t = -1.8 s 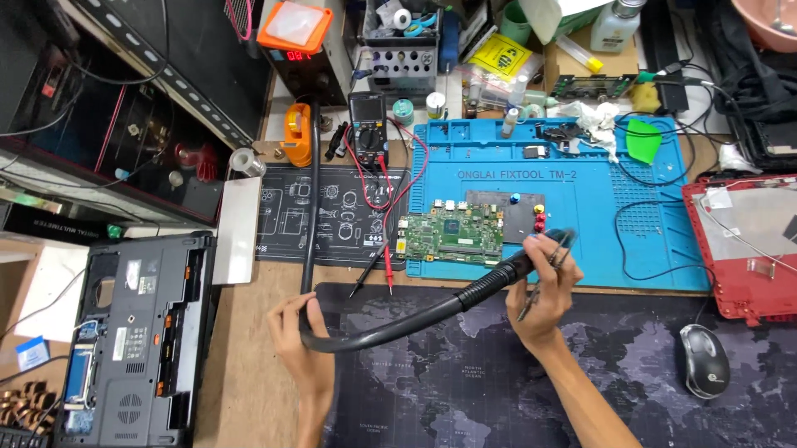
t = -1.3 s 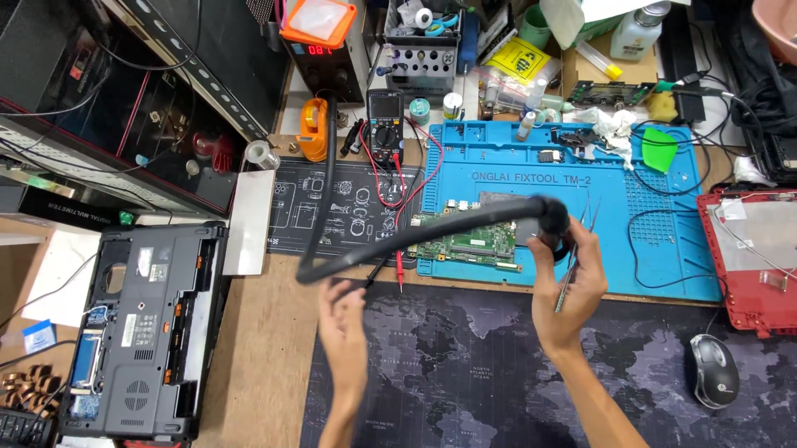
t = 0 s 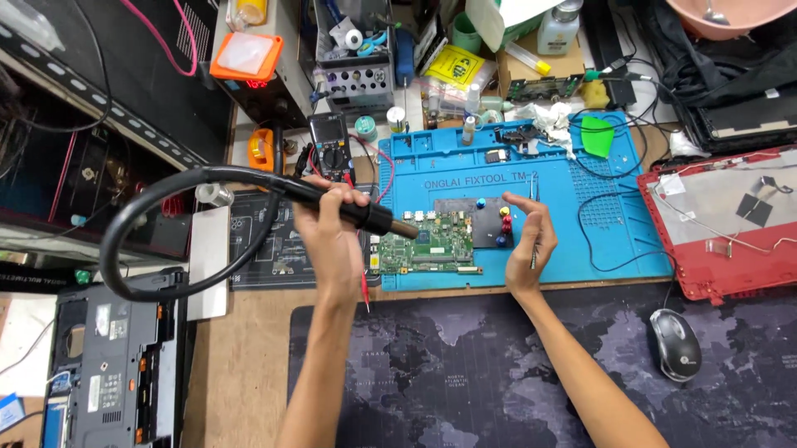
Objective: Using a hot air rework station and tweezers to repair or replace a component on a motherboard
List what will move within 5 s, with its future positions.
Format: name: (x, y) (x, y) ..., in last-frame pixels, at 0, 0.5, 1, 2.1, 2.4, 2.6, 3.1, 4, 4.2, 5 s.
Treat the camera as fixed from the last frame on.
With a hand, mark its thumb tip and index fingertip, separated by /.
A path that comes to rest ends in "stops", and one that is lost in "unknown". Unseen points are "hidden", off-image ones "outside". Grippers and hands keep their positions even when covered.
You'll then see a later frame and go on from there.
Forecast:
black hot air gun with hose: (342, 208) (379, 197) (390, 201) (367, 190) (375, 193) (374, 193) (361, 191) (381, 201) (374, 191) (370, 189)
metal tweezers: (534, 224) (530, 209) (522, 204) (526, 217) stops
left hand: (341, 188)/(326, 184) (373, 172)/(363, 169) (380, 173)/(372, 171) (357, 168)/(344, 170) (366, 171)/(354, 171) (365, 170)/(353, 171) (348, 170)/(336, 172) (367, 169)/(358, 171) (359, 167)/(348, 169) (350, 169)/(346, 170)
right hand: (539, 211)/(507, 200) (541, 217)/(505, 197) (535, 218)/(500, 198) (533, 213)/(501, 198) (533, 213)/(501, 198) (533, 212)/(501, 198) (521, 200)/(497, 212) stops

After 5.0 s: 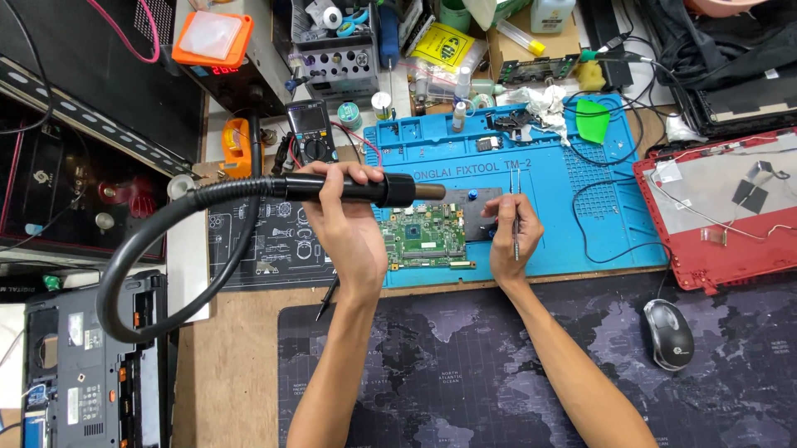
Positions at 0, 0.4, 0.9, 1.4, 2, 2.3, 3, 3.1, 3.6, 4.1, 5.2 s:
black hot air gun with hose: (355, 189) (390, 228) (388, 218) (372, 215) (381, 220) (373, 230) (378, 219) (375, 213) (375, 221) (373, 217) (356, 223)
metal tweezers: (516, 215) (523, 213) (520, 185) (515, 188) (514, 192) (512, 194) (512, 194) (512, 195) (513, 194) (514, 193) (520, 216)
left hand: (331, 168)/(327, 169) (362, 198)/(369, 204) (362, 200)/(370, 203) (338, 198)/(349, 199) (353, 202)/(358, 203) (343, 203)/(349, 204) (345, 191)/(351, 193) (340, 189)/(348, 190) (341, 194)/(347, 195) (339, 198)/(344, 199) (325, 203)/(330, 202)
right hand: (509, 195)/(488, 210) (524, 198)/(493, 204) (533, 204)/(498, 202) (532, 205)/(495, 201) (536, 204)/(493, 199) (535, 204)/(492, 198) (535, 203)/(491, 197) (536, 203)/(492, 197) (535, 202)/(492, 198) (535, 203)/(492, 199) (514, 192)/(488, 201)

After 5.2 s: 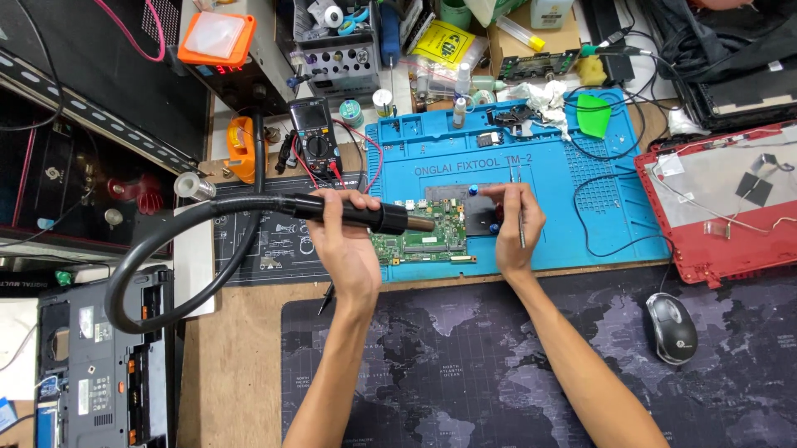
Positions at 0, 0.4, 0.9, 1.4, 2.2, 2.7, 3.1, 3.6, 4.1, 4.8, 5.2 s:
black hot air gun with hose: (356, 215) (320, 218) (320, 206) (338, 172) (347, 151) (350, 154) (347, 156) (340, 159) (339, 163) (331, 167) (328, 170)
metal tweezers: (519, 209) (523, 216) (525, 192) (462, 131) (458, 121) stops
left hand: (325, 196)/(330, 195) (279, 200)/(288, 199) (281, 189)/(288, 189) (304, 153)/(308, 156) (342, 141)/(343, 144) (335, 147)/(337, 149) (327, 152)/(328, 151) (317, 154)/(317, 156) (314, 159)/(313, 159) (309, 163)/(309, 163) (304, 166)/(304, 166)
right hand: (513, 185)/(488, 194) (488, 219)/(499, 215) (511, 178)/(515, 161) (454, 129)/(448, 123) (441, 131)/(443, 123) (443, 130)/(445, 124) (442, 129)/(444, 122) (442, 129)/(445, 123) (444, 129)/(449, 121) (441, 131)/(444, 123) (446, 125)/(451, 120)

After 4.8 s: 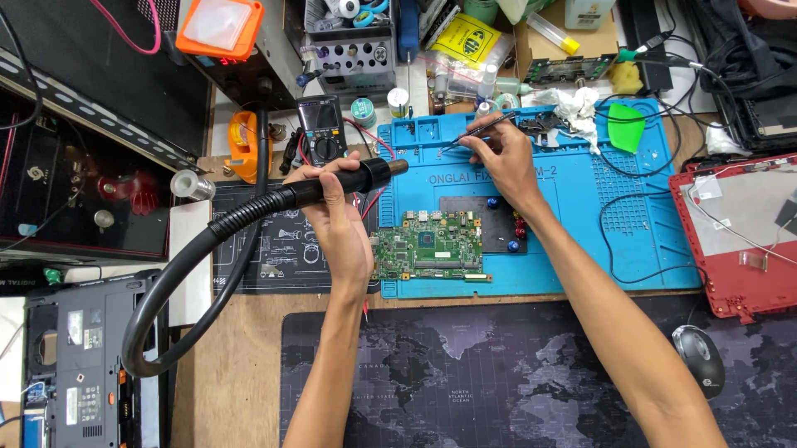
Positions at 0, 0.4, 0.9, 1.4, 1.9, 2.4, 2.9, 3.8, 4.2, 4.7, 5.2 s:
black hot air gun with hose: (346, 182) (343, 186) (348, 205) (449, 189) (469, 186) (459, 187) (467, 187) stops
metal tweezers: (478, 132) (482, 130) (548, 198) (537, 226) stops
left hand: (322, 177)/(322, 175) (318, 181)/(316, 180) (326, 187)/(321, 187) (478, 184)/(465, 172) (496, 187)/(489, 186) (488, 185)/(483, 182) (495, 187)/(489, 186) stops
right hand: (463, 138)/(467, 130) (469, 133)/(475, 127) (523, 202)/(525, 195) (516, 228)/(520, 222) stops

